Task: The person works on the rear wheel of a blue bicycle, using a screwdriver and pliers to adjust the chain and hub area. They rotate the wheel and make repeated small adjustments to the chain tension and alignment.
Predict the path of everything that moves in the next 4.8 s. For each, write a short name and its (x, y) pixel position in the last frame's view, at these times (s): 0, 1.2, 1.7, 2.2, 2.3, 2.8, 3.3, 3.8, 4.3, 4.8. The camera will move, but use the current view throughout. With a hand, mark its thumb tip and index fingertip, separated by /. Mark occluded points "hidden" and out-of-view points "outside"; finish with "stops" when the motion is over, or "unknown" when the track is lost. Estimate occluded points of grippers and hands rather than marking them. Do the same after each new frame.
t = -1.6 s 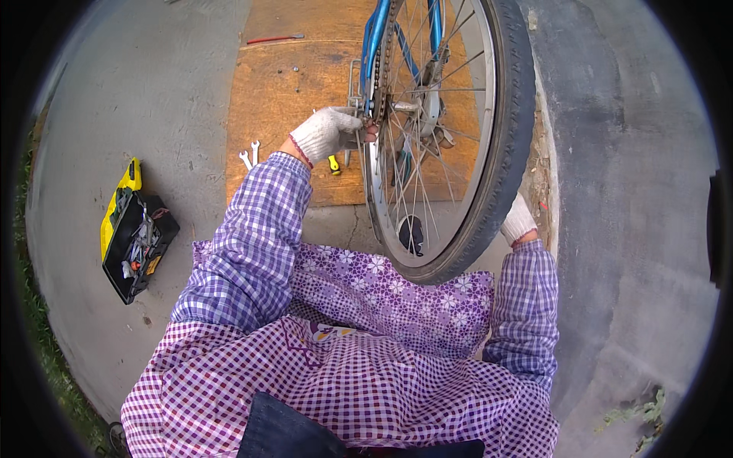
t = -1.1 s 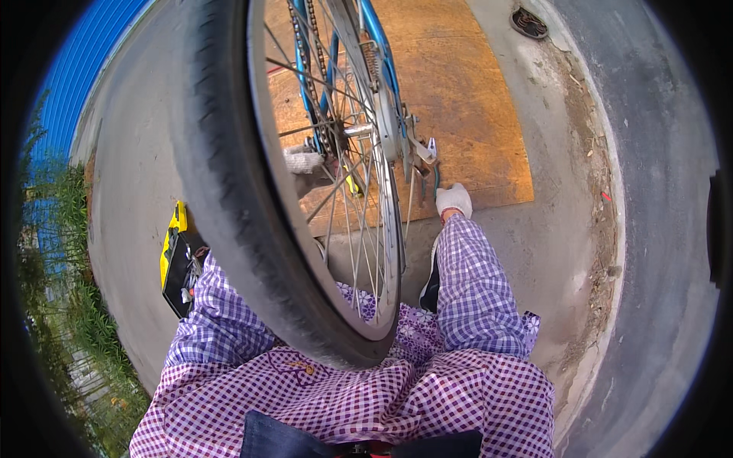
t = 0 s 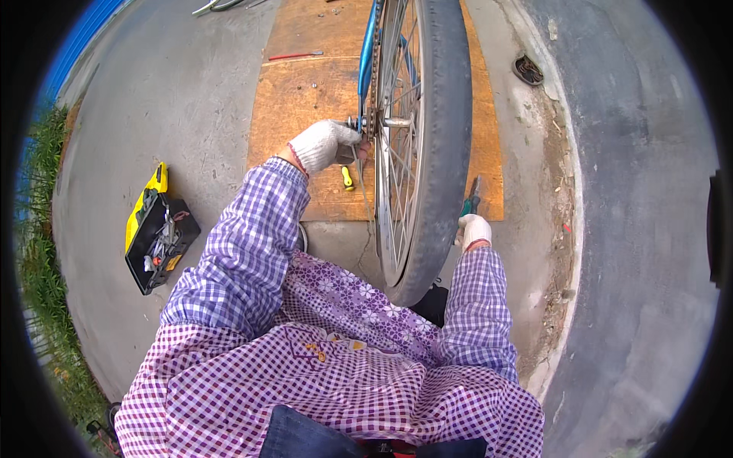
green-handled pliers: (472, 202) (298, 273) (346, 227) (355, 218) (355, 218) (355, 220) (348, 229) (357, 226) stops
left hand: (350, 137)/(360, 141) (336, 173)/(341, 184) (352, 158)/(360, 169) (357, 153)/(368, 163) (357, 154)/(369, 163) (355, 157)/(363, 164) stops
right hand: (458, 219)/(456, 224) (291, 307)/(301, 301) (323, 262)/(333, 264) (329, 254)/(343, 256) (329, 255)/(344, 257) (330, 258)/(345, 257) (328, 258)/(338, 257) (327, 258)/(344, 259) (333, 254)/(354, 255) (333, 251)/(346, 256)

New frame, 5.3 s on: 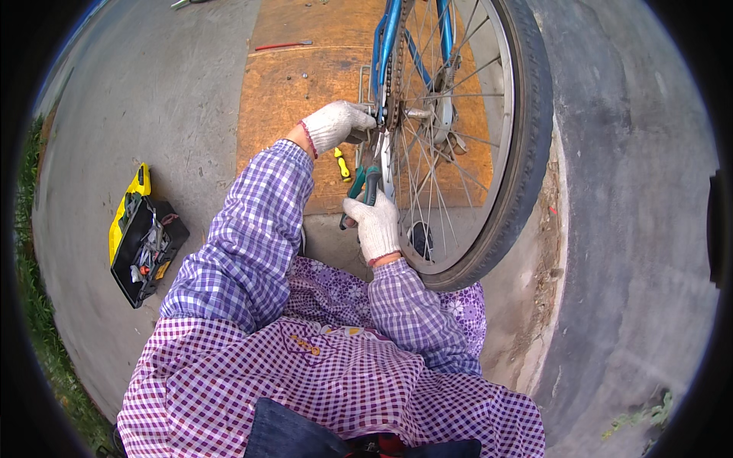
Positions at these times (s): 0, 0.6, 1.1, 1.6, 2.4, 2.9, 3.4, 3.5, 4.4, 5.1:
green-handled pliers: (369, 173) (376, 169) (369, 169) (372, 171) (372, 170) (376, 171) (359, 195) (354, 198) (359, 195) (371, 186)
left hand: (374, 120)/(376, 126) (376, 120)/(378, 127) (376, 120)/(378, 126) (376, 120)/(378, 126) (377, 120)/(379, 126) (379, 126)/(381, 131) (365, 142)/(361, 140) (361, 145)/(360, 141) (364, 136)/(358, 124) (373, 123)/(378, 126)
right hand: (347, 199)/(355, 204) (353, 196)/(369, 200) (357, 188)/(361, 194) (350, 200)/(361, 205) (351, 196)/(360, 201) (352, 198)/(362, 203) (336, 222)/(348, 227) (333, 227)/(345, 230) (336, 224)/(348, 227) (349, 213)/(361, 220)

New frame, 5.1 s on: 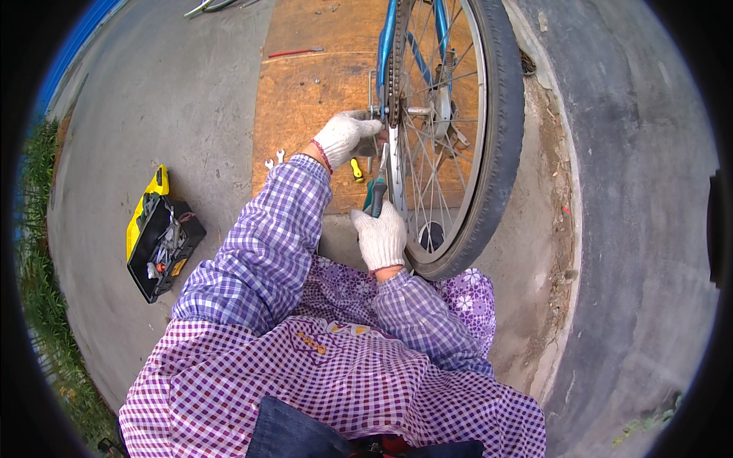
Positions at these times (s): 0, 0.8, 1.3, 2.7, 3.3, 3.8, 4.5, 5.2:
green-handled pliers: (378, 185) (373, 175) (376, 173) (375, 170) (371, 170) (365, 170) (362, 172) (369, 175)
left hand: (378, 123)/(384, 126) (370, 124)/(379, 130) (371, 125)/(381, 131) (371, 134)/(370, 130) (362, 119)/(373, 136) (363, 121)/(370, 127) stops
right hand: (356, 212)/(368, 219) (354, 200)/(366, 208) (355, 197)/(367, 205) (354, 195)/(367, 202) (351, 198)/(362, 203) (346, 197)/(355, 201) (349, 194)/(346, 197) (350, 200)/(361, 205)

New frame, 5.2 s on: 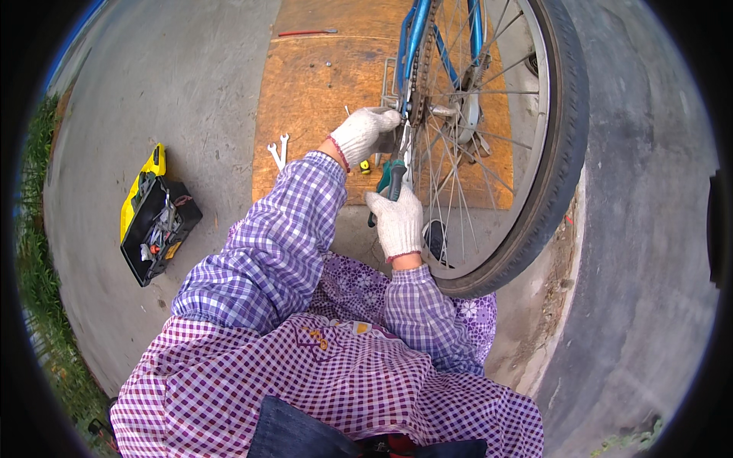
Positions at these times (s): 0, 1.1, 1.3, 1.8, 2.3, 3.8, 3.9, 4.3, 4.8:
green-handled pliers: (395, 168) (389, 167) (391, 168) (396, 166) (388, 169) (387, 166) (386, 166) (380, 167) (393, 172)
right hand: (372, 194)/(383, 200) (377, 186)/(378, 193) (369, 190)/(375, 198) (372, 192)/(387, 197) (369, 190)/(372, 196) (366, 193)/(379, 196) (366, 192)/(379, 196) (361, 189)/(366, 194) (368, 198)/(381, 203)

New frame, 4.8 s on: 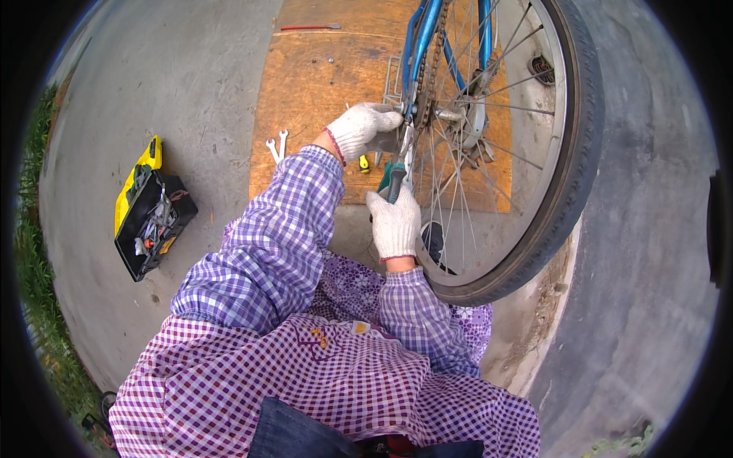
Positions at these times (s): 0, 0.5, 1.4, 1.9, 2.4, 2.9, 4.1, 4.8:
green-handled pliers: (396, 169) (389, 160) (411, 164) (388, 166) (358, 164) (363, 167) (356, 162) (366, 165)
left hand: (399, 116)/(406, 118) (388, 110)/(395, 115) (404, 119)/(409, 117) (386, 119)/(393, 123) (371, 111)/(378, 107) (372, 108)/(375, 102) (365, 102)/(359, 91) (375, 118)/(375, 110)
right hand: (371, 195)/(383, 200) (365, 186)/(380, 192) (392, 189)/(404, 193) (364, 189)/(380, 193) (335, 184)/(345, 189) (340, 188)/(350, 194) (333, 183)/(344, 188) (340, 186)/(351, 189)

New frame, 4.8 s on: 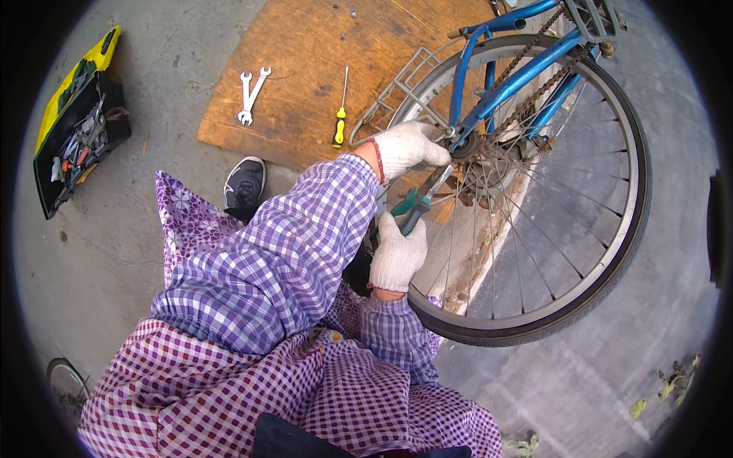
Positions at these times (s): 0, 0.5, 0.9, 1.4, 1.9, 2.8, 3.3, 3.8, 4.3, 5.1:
green-handled pliers: (418, 200) (416, 200) (417, 202) (416, 197) (415, 197) (410, 192) (413, 190) (418, 189) (424, 188) (392, 203)
left hand: (448, 159)/(439, 142) (432, 168)/(432, 149) (434, 169)/(433, 159) (431, 167)/(435, 147) (428, 168)/(431, 148) (436, 157)/(438, 151) (442, 153)/(442, 155) (458, 156)/(444, 152) (458, 155)/(440, 141) (437, 155)/(442, 137)
right hand: (385, 214)/(393, 219) (387, 211)/(397, 220) (390, 213)/(398, 221) (389, 209)/(397, 218) (386, 207)/(395, 217) (388, 205)/(395, 199) (390, 202)/(396, 191) (388, 196)/(394, 189) (394, 195)/(397, 190) (368, 211)/(372, 211)

